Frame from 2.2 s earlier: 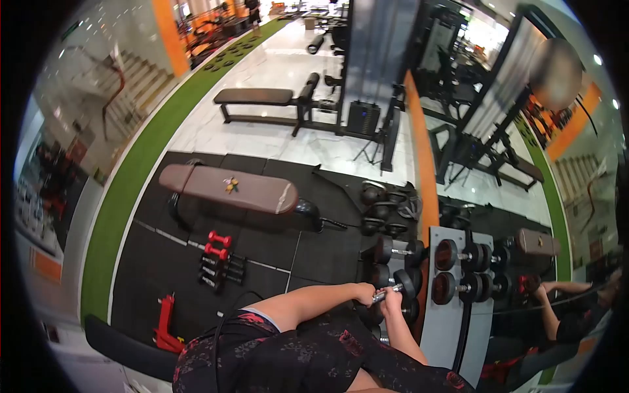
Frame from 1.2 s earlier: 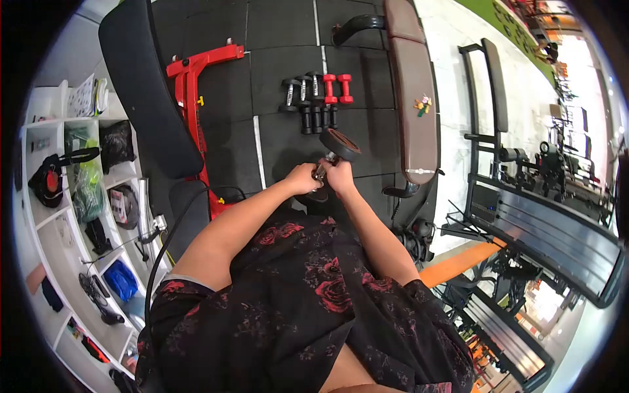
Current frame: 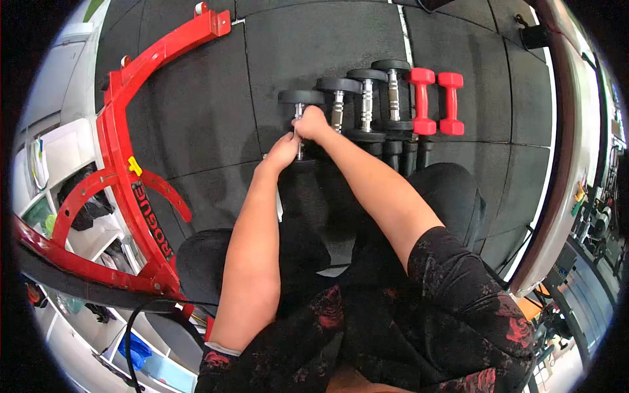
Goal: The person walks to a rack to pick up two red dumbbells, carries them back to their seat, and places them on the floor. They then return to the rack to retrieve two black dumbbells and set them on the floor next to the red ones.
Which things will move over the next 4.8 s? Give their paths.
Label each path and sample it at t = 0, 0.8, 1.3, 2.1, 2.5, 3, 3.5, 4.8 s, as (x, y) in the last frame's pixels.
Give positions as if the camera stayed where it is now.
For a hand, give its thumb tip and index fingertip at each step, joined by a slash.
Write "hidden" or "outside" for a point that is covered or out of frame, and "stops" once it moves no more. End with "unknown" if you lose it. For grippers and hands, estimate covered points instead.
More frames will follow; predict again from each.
black dumbbell with chrome handle: (299, 128) (306, 129) (306, 127) (310, 143) stops
left hand: (299, 131)/(297, 135) (307, 129)/(303, 135) (304, 129)/(297, 134) (331, 94)/(322, 68) (353, 91)/(350, 56) (352, 95)/(346, 61) (352, 99)/(347, 68) (350, 93)/(348, 67)
right hand: (289, 122)/(302, 122) (296, 121)/(306, 118) (308, 126)/(318, 125) (385, 102)/(390, 84) (378, 103)/(399, 74) (373, 89)/(389, 69) (372, 100)/(389, 75) (378, 97)/(375, 77)

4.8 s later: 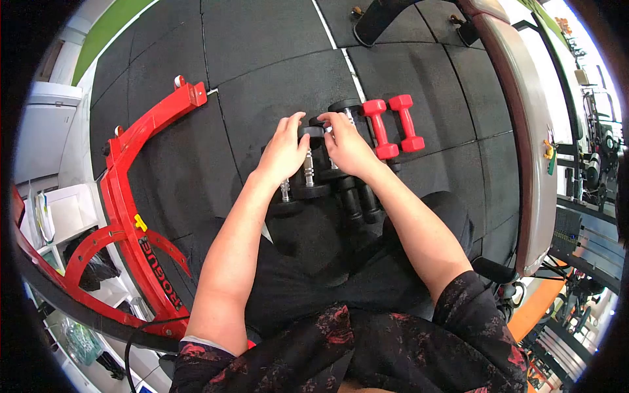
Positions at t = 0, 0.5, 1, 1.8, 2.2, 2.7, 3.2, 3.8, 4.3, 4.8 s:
left hand: (308, 136)/(302, 116) (287, 129)/(292, 108) (286, 128)/(292, 108) (296, 128)/(299, 110) (298, 125)/(300, 108) (300, 127)/(303, 111) (306, 128)/(305, 112) (316, 139)/(312, 121) (318, 141)/(314, 123) (321, 143)/(318, 126)
right hand: (329, 134)/(323, 118) (335, 129)/(331, 109) (343, 128)/(337, 108) (349, 120)/(341, 107) (351, 114)/(348, 105) (349, 114)/(345, 108) (343, 122)/(342, 112) (331, 136)/(334, 117) (331, 138)/(333, 119) (335, 140)/(337, 121)

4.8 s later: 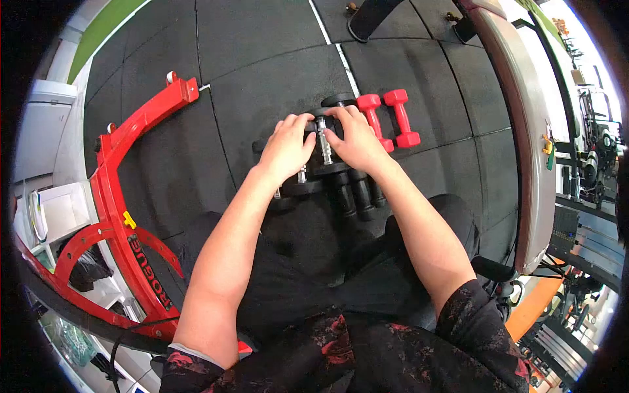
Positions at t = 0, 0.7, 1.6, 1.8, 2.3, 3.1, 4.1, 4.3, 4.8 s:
left hand: (312, 136)/(309, 118) (310, 137)/(308, 117) (318, 130)/(316, 112) (316, 128)/(315, 111) (301, 124)/(305, 108) (296, 124)/(297, 106) (295, 124)/(288, 101) (282, 124)/(272, 99) (321, 156)/(309, 112)
right hand: (327, 133)/(329, 113) (331, 131)/(334, 110) (340, 127)/(346, 107) (339, 126)/(346, 107) (342, 120)/(342, 103) (340, 121)/(336, 104) (329, 118)/(330, 101) (314, 114)/(320, 97) (357, 178)/(362, 144)

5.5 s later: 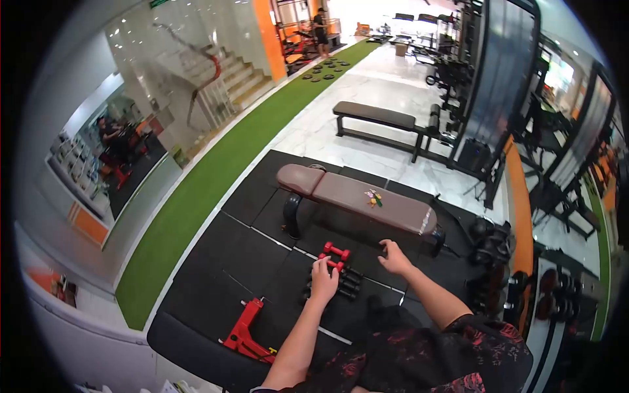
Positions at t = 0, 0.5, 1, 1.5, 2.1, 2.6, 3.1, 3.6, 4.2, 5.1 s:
left hand: (335, 270)/(328, 257) (378, 275)/(373, 257) (503, 296)/(508, 285) (526, 317)/(531, 307) (533, 302)/(539, 291) (543, 299)/(549, 290) (561, 297)/(565, 290) (553, 306)/(560, 299) (547, 314)/(549, 306) (544, 312)/(544, 309)
right hand: (378, 259)/(381, 243) (461, 259)/(464, 253) (529, 303)/(531, 298) (545, 339)/(546, 336) (556, 319)/(558, 318) (562, 316)/(565, 315) (565, 307)/(567, 307) (554, 306)/(547, 314) (552, 304)/(548, 305) (550, 305)/(547, 306)

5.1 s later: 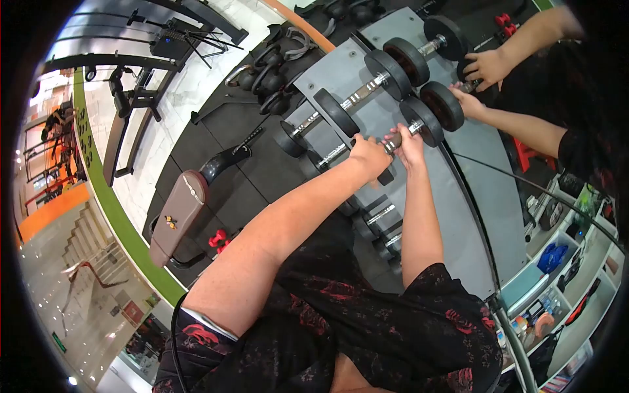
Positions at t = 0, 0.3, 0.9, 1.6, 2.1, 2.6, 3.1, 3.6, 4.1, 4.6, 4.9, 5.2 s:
black dumbbell with chrome handle: (398, 140) (398, 140) (367, 194) (270, 217) (236, 294) (233, 323) (224, 324) (216, 314) (225, 285) (232, 272) stops
left hand: (376, 181)/(380, 161) (371, 168)/(379, 161) (342, 239)/(353, 211) (281, 243)/(278, 234) (246, 302)/(247, 296) (235, 325)/(244, 322) (227, 324)/(231, 323) (219, 313)/(221, 311) (228, 289)/(228, 288) (235, 277)/(236, 275) stops
right hand: (400, 123)/(394, 129) (399, 120)/(398, 129) (370, 173)/(372, 177) (263, 198)/(268, 200) (229, 289)/(230, 288) (229, 323)/(229, 321) (225, 326)/(222, 324) (215, 317)/(213, 312) (226, 282)/(225, 280) (232, 271)/(234, 268) stops

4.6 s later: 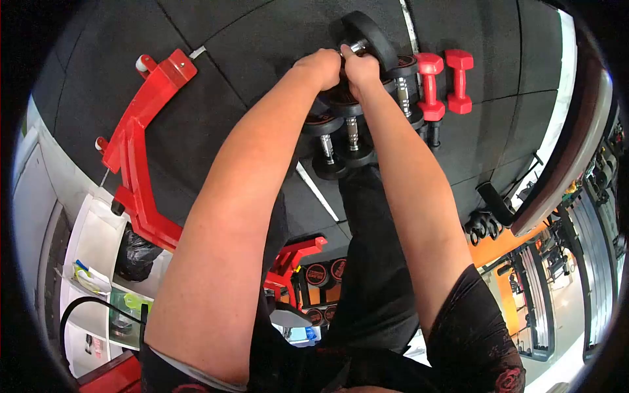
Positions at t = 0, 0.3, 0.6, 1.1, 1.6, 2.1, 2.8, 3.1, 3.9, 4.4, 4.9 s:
left hand: (330, 74)/(328, 67) (332, 67)/(327, 57) (334, 68)/(326, 55) (435, 170)/(445, 142) unknown
right hand: (341, 46)/(343, 53) (338, 39)/(342, 50) (341, 59)/(348, 61) (479, 207)/(499, 179) (559, 361)/(574, 355) outside (424, 389)/(429, 386) (415, 376)/(418, 373) (438, 363)/(439, 361) (454, 342)/(455, 341) (454, 323)/(453, 321)

